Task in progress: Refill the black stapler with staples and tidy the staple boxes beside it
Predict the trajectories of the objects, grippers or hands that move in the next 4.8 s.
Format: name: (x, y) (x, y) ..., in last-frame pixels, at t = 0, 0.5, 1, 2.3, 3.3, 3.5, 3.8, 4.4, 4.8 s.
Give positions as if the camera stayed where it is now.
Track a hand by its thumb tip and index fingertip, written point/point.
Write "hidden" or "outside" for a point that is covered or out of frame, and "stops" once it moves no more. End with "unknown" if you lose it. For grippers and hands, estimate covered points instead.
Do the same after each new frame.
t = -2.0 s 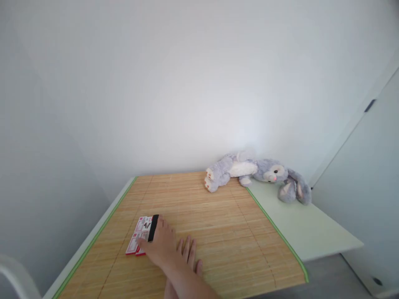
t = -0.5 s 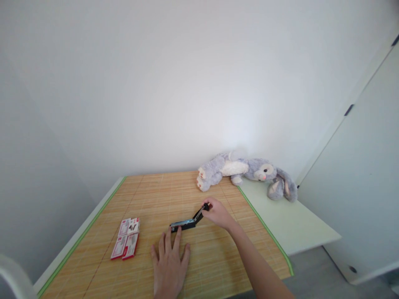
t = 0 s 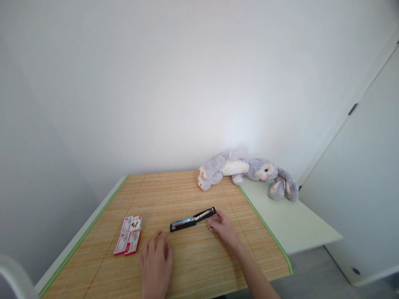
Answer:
red and white staple box: (132, 243) (152, 255) (199, 240) (196, 240) (192, 243) stops
strip of metal staples: hidden hidden hidden (191, 240) (196, 237) (191, 235) (182, 232) (185, 231) hidden
left hand: (166, 244)/(167, 232) (152, 264)/(152, 253) (190, 246)/(191, 234) (185, 247)/(187, 234) (172, 231)/(168, 221) (176, 232)/(175, 225) (177, 240)/(178, 231) stops
right hand: (209, 219)/(211, 212) (202, 235)/(202, 232) (205, 236)/(208, 242) (204, 233)/(203, 235) (195, 243)/(192, 235) (192, 239)/(190, 237) (189, 230)/(187, 229) (192, 231)/(192, 227) (186, 238)/(185, 235)

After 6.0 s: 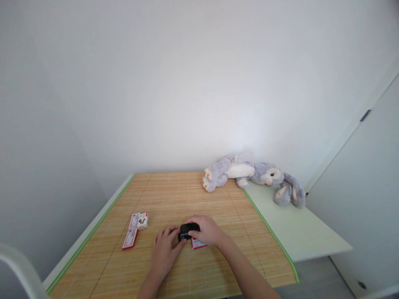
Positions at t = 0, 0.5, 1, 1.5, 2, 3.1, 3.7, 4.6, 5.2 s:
black stapler: (190, 230) (205, 220) (215, 220) (214, 226) (200, 231) stops
red and white staple box: (199, 243) (199, 243) (208, 244) (192, 237) stops
red and white staple box: (130, 238) (130, 238) (130, 238) (130, 238) (130, 238) (131, 239) (147, 243) (165, 243) (169, 247)
left hand: (183, 240)/(183, 231) (181, 240)/(185, 227) (202, 258)/(209, 232) (192, 246)/(192, 224) (189, 246)/(189, 224) (140, 237)/(131, 230) (154, 248)/(146, 234) (169, 252)/(162, 236) (170, 253)/(168, 237)
right hand: (191, 234)/(185, 225) (205, 225)/(205, 219) (215, 221)/(214, 221) (217, 221)/(213, 223) (203, 227)/(201, 227) stops

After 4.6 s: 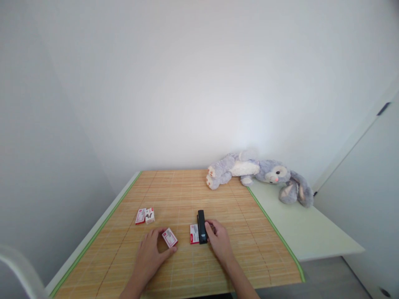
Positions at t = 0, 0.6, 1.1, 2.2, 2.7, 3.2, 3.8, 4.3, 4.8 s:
black stapler: (202, 227) (202, 227) (202, 227) (202, 227) (202, 227) (202, 227) (202, 226) (213, 223) (245, 217)
red and white staple box: (170, 238) (174, 241) (195, 232) hidden hidden hidden hidden hidden hidden
red and white staple box: (140, 216) (140, 216) (140, 216) (192, 233) (195, 232) (195, 232) (194, 233) (208, 226) (240, 217)
small white staple box with stapler picture: (150, 215) (150, 215) (150, 215) (150, 215) (150, 215) (188, 216) (193, 217) (204, 215) (235, 209)
left hand: (173, 246)/(167, 231) (175, 248)/(173, 232) (195, 243)/(197, 223) (190, 242)/(195, 222) (157, 213)/(157, 209) (187, 212)/(186, 211) (187, 219)/(185, 212) (208, 225)/(200, 214) (242, 218)/(230, 208)
right hand: (208, 222)/(204, 223) (207, 223)/(204, 222) (208, 223)/(204, 223) (207, 223)/(204, 224) (203, 235)/(209, 217) (199, 245)/(203, 220) (200, 245)/(208, 218) (216, 243)/(212, 221) (248, 234)/(243, 215)

